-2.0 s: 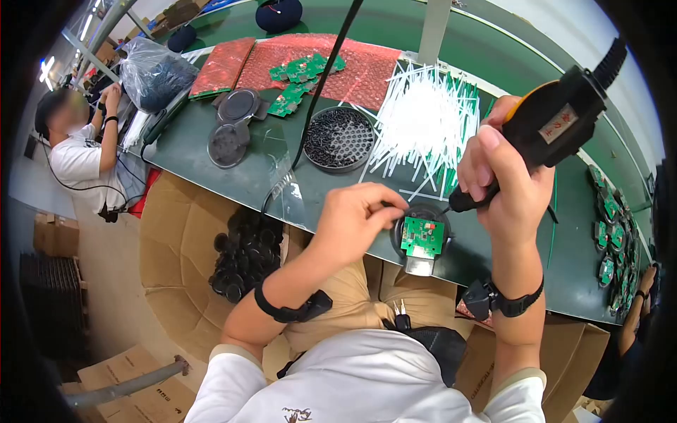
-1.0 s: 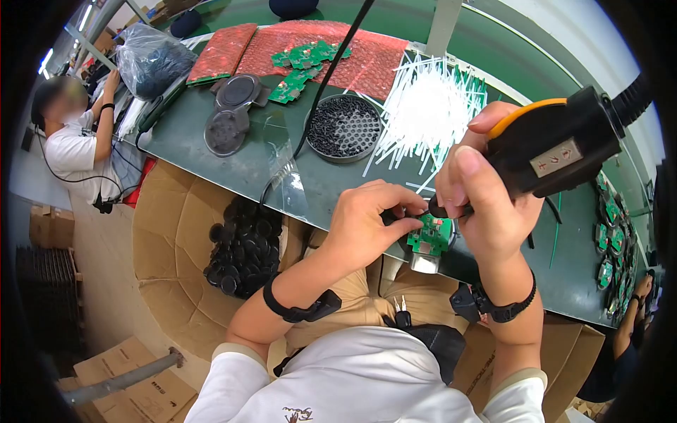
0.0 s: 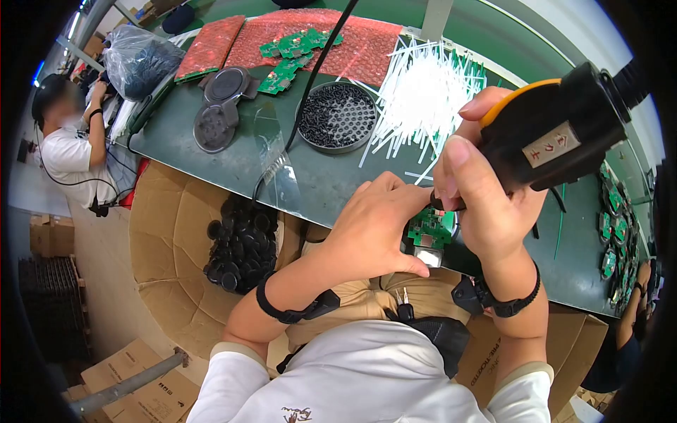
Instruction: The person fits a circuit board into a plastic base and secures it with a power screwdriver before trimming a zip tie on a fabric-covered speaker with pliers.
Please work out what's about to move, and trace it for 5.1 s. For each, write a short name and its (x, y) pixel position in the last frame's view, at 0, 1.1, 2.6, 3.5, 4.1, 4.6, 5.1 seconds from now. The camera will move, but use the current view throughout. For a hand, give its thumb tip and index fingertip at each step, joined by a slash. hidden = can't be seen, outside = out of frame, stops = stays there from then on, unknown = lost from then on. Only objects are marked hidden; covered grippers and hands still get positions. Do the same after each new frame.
black and orange power screwdriver: (548, 132) (560, 100) outside stops
plastic base with circuit board: (429, 231) (432, 233) (539, 205) (604, 298) hidden hidden hidden
left hand: (424, 269)/(435, 199) (422, 274)/(448, 190) (420, 263)/(433, 206) (423, 254)/(436, 244) (421, 246)/(431, 242) (392, 208)/(404, 193) (358, 1)/outside
right hand: (458, 131)/(473, 98) (521, 100)/(523, 58) (554, 228)/(560, 215) (611, 310)/(617, 309) (605, 280)/(608, 273) (600, 191)/(603, 188) (538, 186)/(549, 174)

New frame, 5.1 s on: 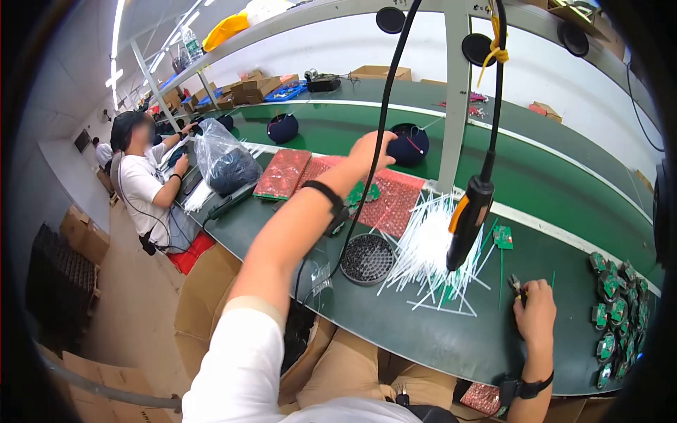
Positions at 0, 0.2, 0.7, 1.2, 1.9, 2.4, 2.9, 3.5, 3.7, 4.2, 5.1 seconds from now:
yellow and black pliers: (519, 291) (541, 274) (561, 272) (548, 289) (447, 341) (446, 342) (483, 323) (490, 323) stops
navy fabric-covered speaker: (407, 145) (413, 144) (323, 144) (398, 319) (407, 325) (400, 326) (399, 321) (425, 326) (522, 280) (552, 196) (513, 211)
left hand: (392, 163)/(393, 138) (400, 165)/(406, 139) (320, 178)/(308, 145) (363, 352)/(378, 338) (421, 349)/(439, 315) (438, 326)/(435, 317) (394, 264)/(390, 258) (374, 289)/(377, 284) (387, 305)/(390, 297) (387, 306)/(386, 302) unknown
right hand: (518, 302)/(528, 290) (539, 282)/(544, 276) (549, 276)/(549, 269) (542, 302)/(544, 286) (442, 351)/(452, 333) (438, 344)/(445, 335) (465, 340)/(486, 311) (429, 368)/(448, 338) (514, 321)/(545, 296) (551, 206)/(566, 192) unknown

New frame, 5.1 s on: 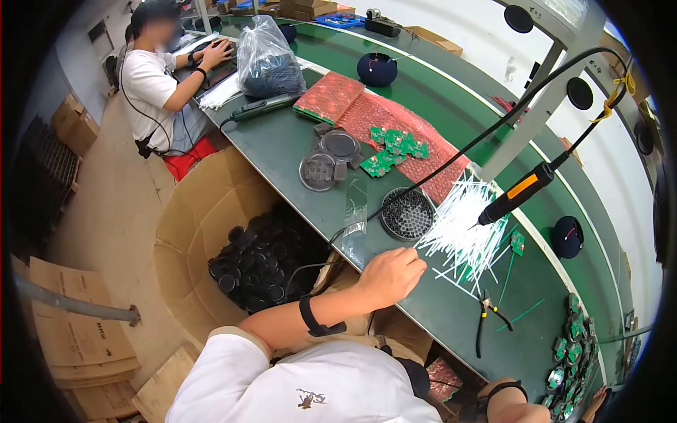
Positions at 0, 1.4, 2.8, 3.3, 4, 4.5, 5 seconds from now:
yellow and black pliers: (487, 314) (487, 314) (487, 314) (487, 314) (487, 314) (464, 330) (451, 322)
navy fabric-covered speaker: (377, 69) (377, 69) (406, 206) (464, 297) (479, 297) (484, 298) (490, 300)
white zip tie: (400, 54) (400, 54) (485, 158) (520, 307) (535, 300) (543, 313) (542, 320)
right hand: outside (408, 303)/(419, 305) (417, 303)/(423, 303) (474, 300)/(474, 296) (487, 323)/(514, 307) (463, 338)/(481, 327) (463, 333)/(478, 319)

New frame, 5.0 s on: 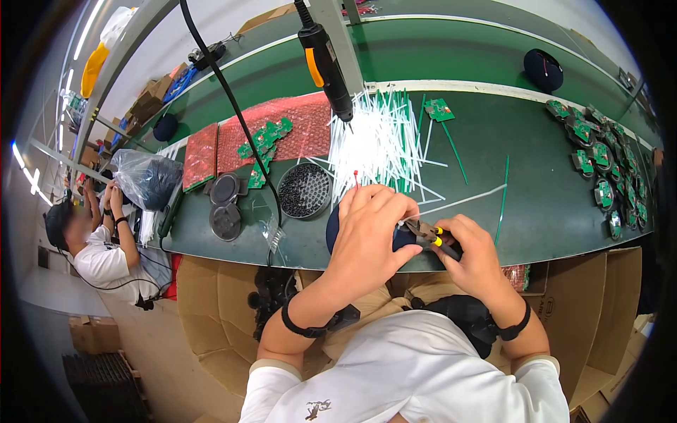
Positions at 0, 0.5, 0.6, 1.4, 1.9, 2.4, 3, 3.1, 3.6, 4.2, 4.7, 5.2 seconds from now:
yellow and black pliers: (437, 238) (435, 237) (436, 235) (469, 195) (469, 195) (469, 195) (492, 123) (486, 126) stops
navy fabric-covered speaker: (370, 229) (360, 237) (359, 242) (374, 232) (468, 58) (462, 80) stops
round dark plastic base: (225, 221) (225, 221) (225, 221) (225, 221) (225, 221) (225, 221) (250, 255) (290, 255) (364, 237) (380, 236) (379, 232) (384, 225)
green circuit board: (438, 110) (438, 110) (438, 110) (438, 110) (438, 110) (438, 110) (438, 110) (438, 110) (432, 112) (379, 201) (377, 211) (381, 211)
white zip tie: (462, 200) (454, 186) (425, 179) hidden hidden hidden hidden hidden hidden hidden hidden hidden
left hand: (413, 249)/(412, 217) (416, 229)/(407, 216) (405, 213)/(400, 208) (331, 166)/(322, 155) (357, 232)/(351, 222) (243, 221)/(218, 212) (252, 256)/(238, 224) (289, 255)/(274, 224) (354, 255)/(359, 242) (365, 261)/(360, 238) (371, 245)/(358, 219) (368, 238)/(370, 219)
right hand: (439, 250)/(438, 227) (427, 246)/(431, 229) (430, 243)/(436, 226) (413, 251)/(430, 212) (479, 70)/(493, 53) (450, 207)/(455, 168) (488, 130)/(500, 124) (471, 139)/(483, 128) (433, 128)/(438, 110) (383, 202)/(374, 186) (385, 210)/(379, 196) (389, 210)/(384, 195)

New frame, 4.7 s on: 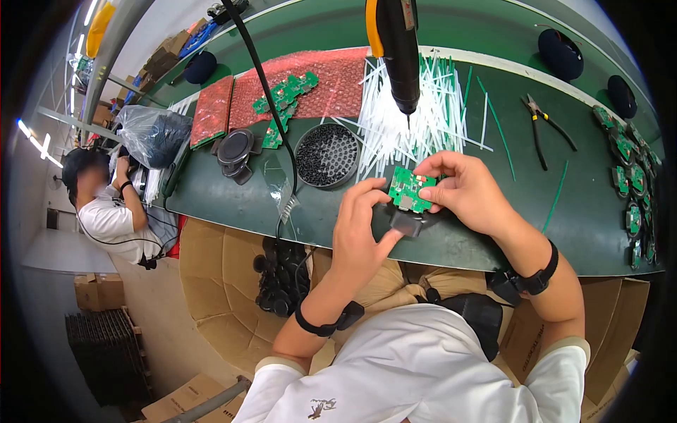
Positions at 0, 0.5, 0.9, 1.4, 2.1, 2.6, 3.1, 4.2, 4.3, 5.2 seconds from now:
round dark plastic base: (410, 215) (416, 207) (396, 200) (400, 210) (400, 210) (397, 208) (397, 206) (406, 204) (406, 205) (400, 214)
green circuit board: (411, 190) (417, 192) hidden hidden hidden hidden hidden (402, 207) (401, 209) (401, 215)
left hand: (399, 229)/(390, 198) (397, 221)/(404, 200) (391, 206)/(380, 186) (393, 218)/(386, 195) (392, 217)/(385, 195) (394, 216)/(386, 195) (395, 213)/(385, 194) (415, 257)/(402, 219) (416, 258)/(403, 223) (417, 259)/(403, 225)
right hand: (422, 191)/(417, 174) (427, 192)/(423, 174) (412, 219)/(401, 192) (412, 223)/(396, 198) (411, 222)/(398, 197) (412, 218)/(400, 194) (414, 215)/(401, 193) (413, 204)/(405, 165) (414, 200)/(404, 167) (419, 206)/(413, 198)

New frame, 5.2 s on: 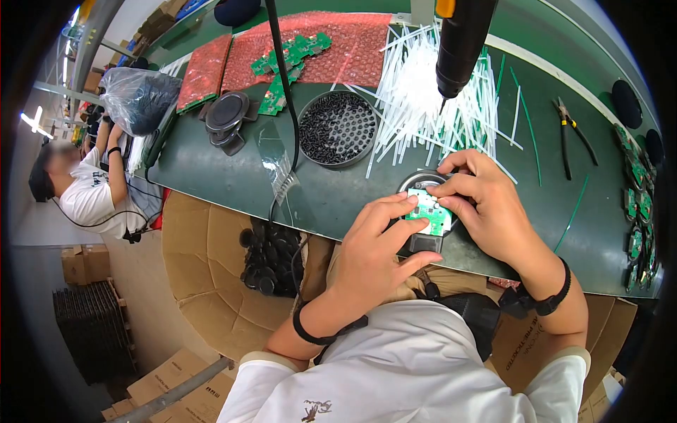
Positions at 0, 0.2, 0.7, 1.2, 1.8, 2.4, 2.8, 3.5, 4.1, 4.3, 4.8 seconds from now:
black and orange power screwdriver: (461, 32) (461, 32) (461, 32) outside (553, 85) (558, 109) (555, 115) (516, 108) (509, 107) (510, 104) (505, 112)
round dark plastic base: (426, 210) (425, 210) (421, 214) (426, 230) stops
green circuit board: (427, 213) (426, 212) (424, 215) (427, 228) stops
left hand: (434, 261)/(425, 222) (433, 259)/(423, 223) (431, 260)/(425, 217) (350, 158)/(346, 157) (338, 131)/(335, 127) (405, 205)/(408, 189) (407, 207)/(408, 191) (411, 212)/(413, 180) (412, 213)/(412, 179) (413, 212)/(412, 178) (427, 253)/(424, 183)
right hand: (443, 201)/(437, 191) (444, 201)/(438, 193) (445, 202)/(439, 192) (436, 29)/outside (476, 114)/(464, 75) (440, 93)/(441, 86) (441, 101)/(436, 89) (402, 120)/(415, 103) (393, 123)/(404, 104) (396, 121)/(406, 101) (392, 126)/(405, 106)

